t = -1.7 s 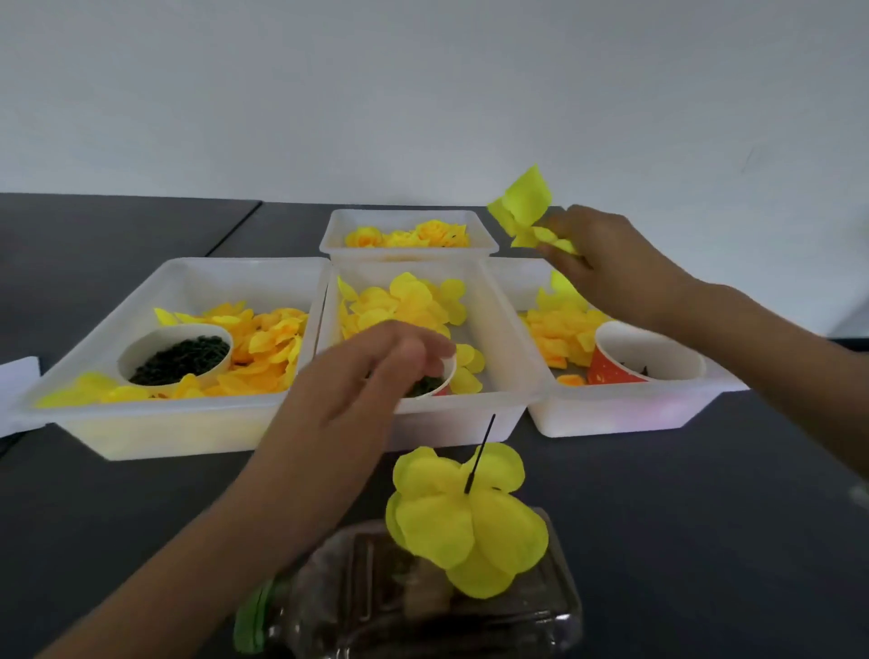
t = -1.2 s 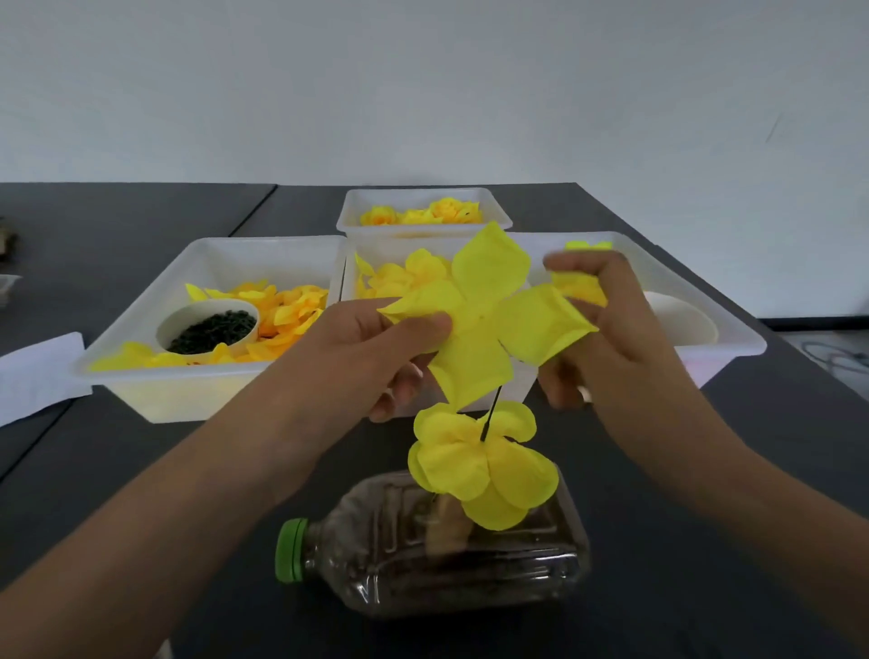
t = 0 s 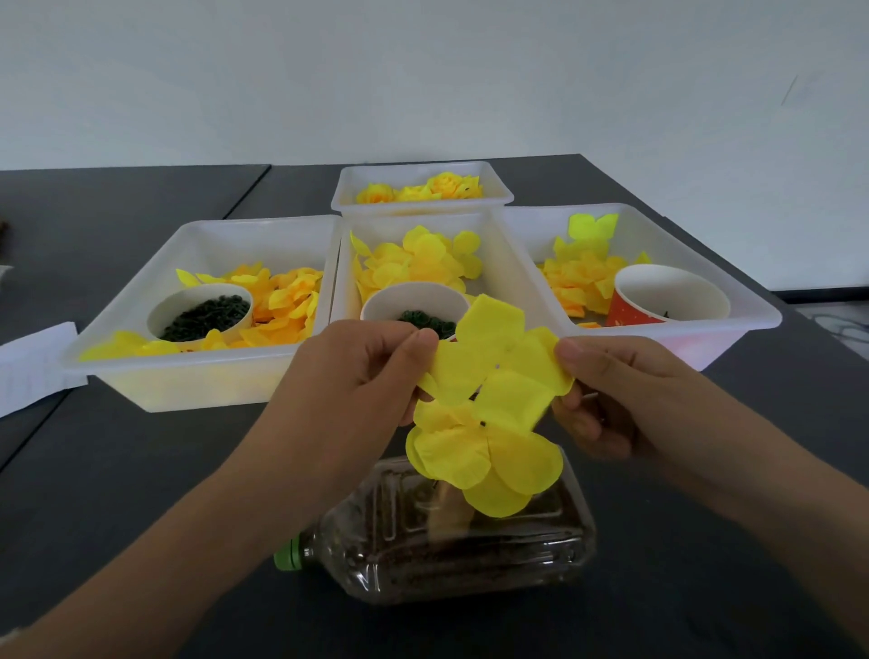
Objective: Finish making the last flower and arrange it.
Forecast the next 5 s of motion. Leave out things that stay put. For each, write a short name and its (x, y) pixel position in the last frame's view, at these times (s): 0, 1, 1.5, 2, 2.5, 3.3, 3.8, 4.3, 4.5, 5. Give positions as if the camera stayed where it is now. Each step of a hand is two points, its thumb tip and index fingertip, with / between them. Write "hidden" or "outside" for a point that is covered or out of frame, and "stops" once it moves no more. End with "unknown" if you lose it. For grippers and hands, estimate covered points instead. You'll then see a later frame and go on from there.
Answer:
yellow pointed petal layer: (496, 364) (506, 368) (499, 380) (483, 433) stops
yellow pointed petal layer: hidden hidden hidden hidden hidden hidden (578, 203) (423, 253) (413, 283) (457, 346)
yellow pointed petal layer: hidden hidden hidden hidden hidden hidden (547, 167) (410, 187) (356, 172) (249, 537)
left hand: (431, 322)/(417, 408) (453, 319)/(435, 390) (446, 323)/(429, 393) (449, 414)/(405, 461) (369, 319)/(372, 388) (372, 286)/(380, 340) (406, 261)/(418, 343) (465, 263)/(483, 274) (426, 281)/(456, 280) (481, 323)/(521, 322)
right hand: (560, 349)/(577, 415) (561, 362)/(581, 426) (559, 357)/(576, 425) (520, 426)/(551, 480) (591, 245)/(611, 269) (589, 236)/(575, 217) (604, 161)/(606, 154) (470, 352)/(447, 349) (455, 306)/(431, 285) (405, 221)/(429, 284)

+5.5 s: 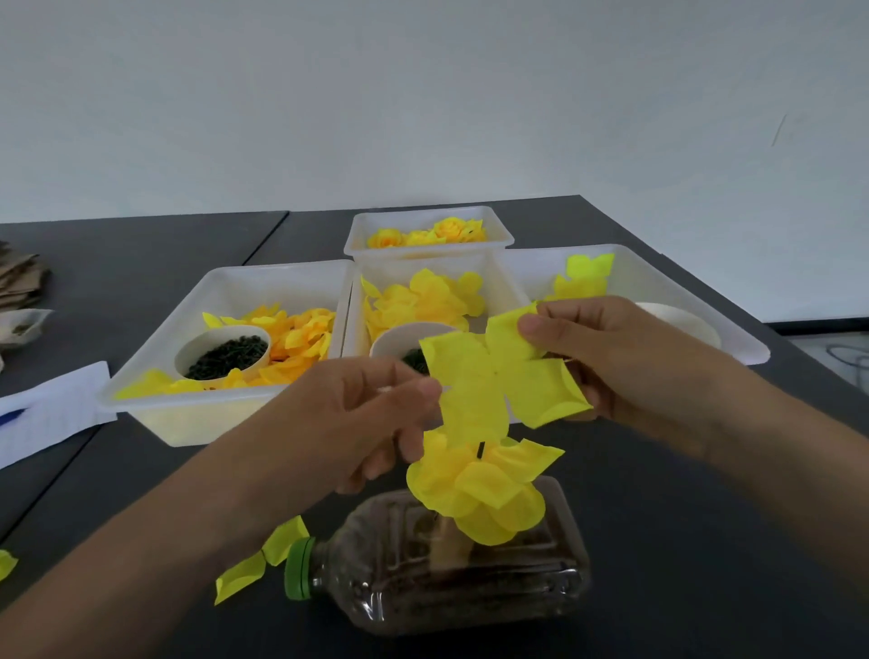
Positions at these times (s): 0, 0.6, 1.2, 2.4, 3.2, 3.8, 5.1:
yellow pointed petal layer: (497, 374) (490, 391) (504, 396) (482, 455) (485, 466) stops
yellow pointed petal layer: (263, 558) (263, 558) (263, 558) (263, 558) (263, 558) (239, 543) (504, 361)
left hand: (444, 378)/(449, 421) (446, 402)/(441, 452) (458, 406)/(453, 445) (449, 469)/(425, 507) (293, 443)/(279, 461) (262, 549)/(242, 503) (452, 336)/(449, 410)
right hand: (517, 322)/(510, 366) (515, 375)/(538, 408) (537, 380)/(545, 415) (497, 437)/(534, 455) (559, 378)/(559, 391) (609, 384)/(591, 391) (545, 305)/(568, 370)

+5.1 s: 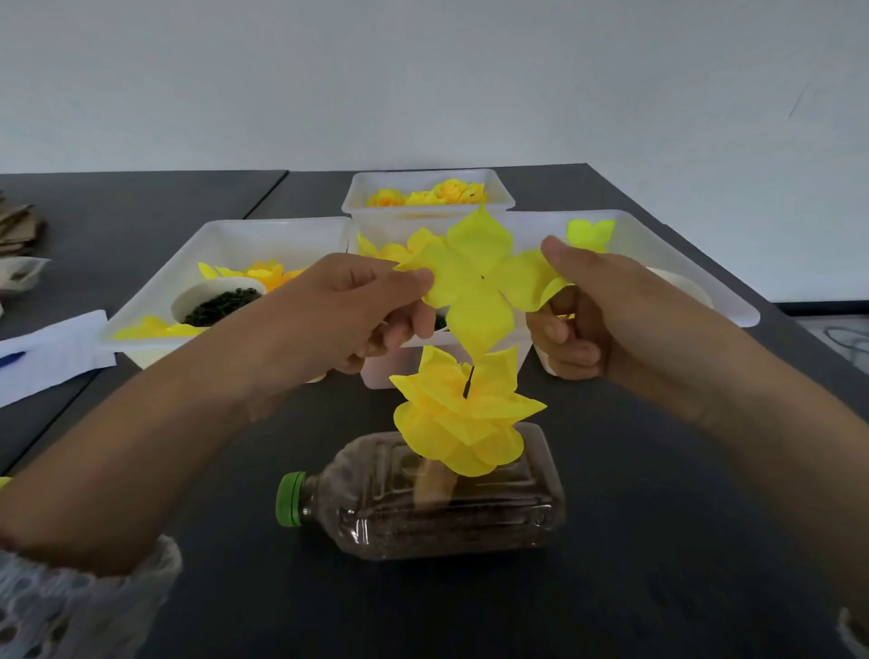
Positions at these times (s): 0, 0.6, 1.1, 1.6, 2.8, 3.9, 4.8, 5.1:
yellow pointed petal layer: (482, 277) (481, 312) (478, 329) (486, 327) (477, 349) (471, 395) (477, 401) (477, 401)
left hand: (440, 273)/(433, 342) (435, 311)/(428, 393) (439, 288)/(419, 396) (450, 314)/(426, 393) (431, 346)/(410, 412) (435, 388)/(421, 435) (501, 396)/(518, 358) (468, 461)/(516, 396)
right hand: (534, 247)/(553, 311) (527, 287)/(527, 335) (518, 304)/(530, 347) (521, 309)/(566, 356) (522, 308)/(526, 343) (498, 390)/(533, 426) (584, 305)/(570, 363) (691, 264)/(675, 276)

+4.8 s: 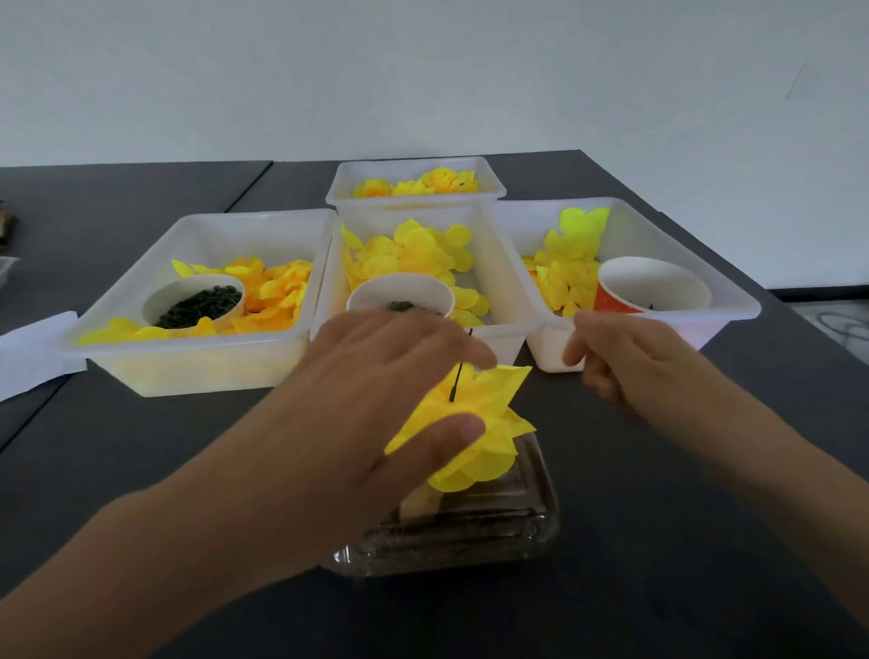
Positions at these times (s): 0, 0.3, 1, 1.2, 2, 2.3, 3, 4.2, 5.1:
yellow fabric flower: (470, 424) (470, 424) (470, 424) (470, 424) (470, 424) (470, 424) (470, 424) (449, 438) (420, 438)
green star-shaped calyx: hidden hidden hidden hidden (592, 235) (469, 318) (462, 361) (455, 413) (421, 415)
left hand: (485, 409)/(505, 363) (453, 475)/(505, 403) (442, 503)/(492, 410) (442, 504)/(492, 411) (446, 502)/(493, 420) (448, 500)/(492, 417) (458, 493)/(500, 408) (400, 477)/(397, 348) (437, 538)/(421, 435)
right hand: (577, 302)/(563, 364) (690, 254)/(673, 268) (638, 294)/(616, 307) (620, 292)/(623, 294) (605, 231)/(601, 239) (479, 311)/(472, 313) (490, 368)/(451, 320) (436, 413)/(451, 414) (403, 400)/(432, 417)

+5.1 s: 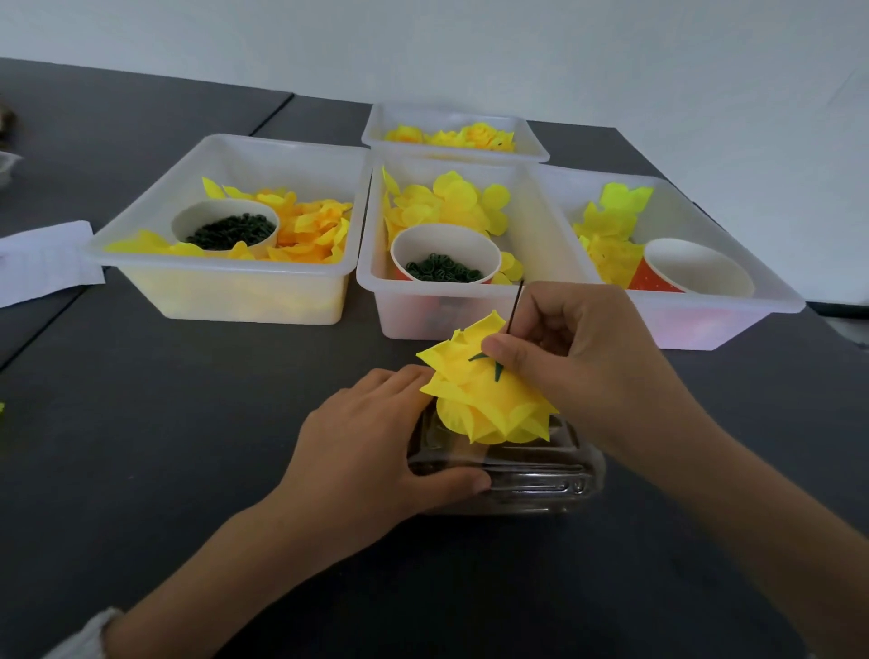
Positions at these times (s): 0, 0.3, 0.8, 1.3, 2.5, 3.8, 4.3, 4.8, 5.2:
yellow fabric flower: (486, 385) (476, 389) (476, 392) (491, 350) (464, 399) (719, 310) (689, 407) (659, 507) (687, 551)
green star-shaped calyx: (493, 361) (487, 370) (488, 376) (501, 325) (482, 377) hidden hidden hidden hidden
left hand: (503, 481)/(474, 385) (500, 480)/(472, 389) (502, 483)/(473, 380) (499, 482)/(464, 387) (474, 414)/(456, 393) (502, 407)/(516, 399) unknown
right hand: (474, 344)/(506, 364) (475, 352)/(500, 376) (470, 353)/(509, 368) (490, 290)/(528, 315) (467, 351)/(505, 375) (692, 302)/(668, 284) unknown

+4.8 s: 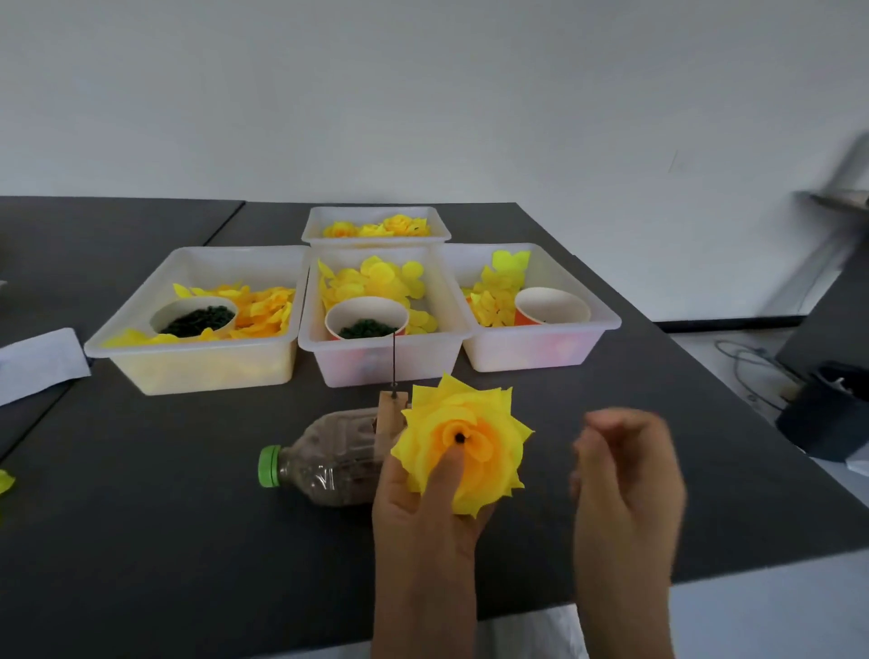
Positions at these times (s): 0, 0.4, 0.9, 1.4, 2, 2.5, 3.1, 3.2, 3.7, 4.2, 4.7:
yellow fabric flower: (462, 442) (500, 475) (508, 472) (501, 478) (492, 485) (491, 488) (494, 488) (495, 488) (490, 486) stops
left hand: (460, 448)/(425, 394) (468, 476)/(470, 451) (487, 479)/(497, 452) (479, 485)/(488, 465) (479, 487)/(479, 463) (473, 497)/(482, 470) (461, 490)/(464, 459) (462, 491)/(466, 461) (464, 490)/(465, 465) (466, 506)/(470, 474) (481, 498)/(479, 474)
right hand: (579, 431)/(573, 425) (483, 522)/(511, 453) unknown

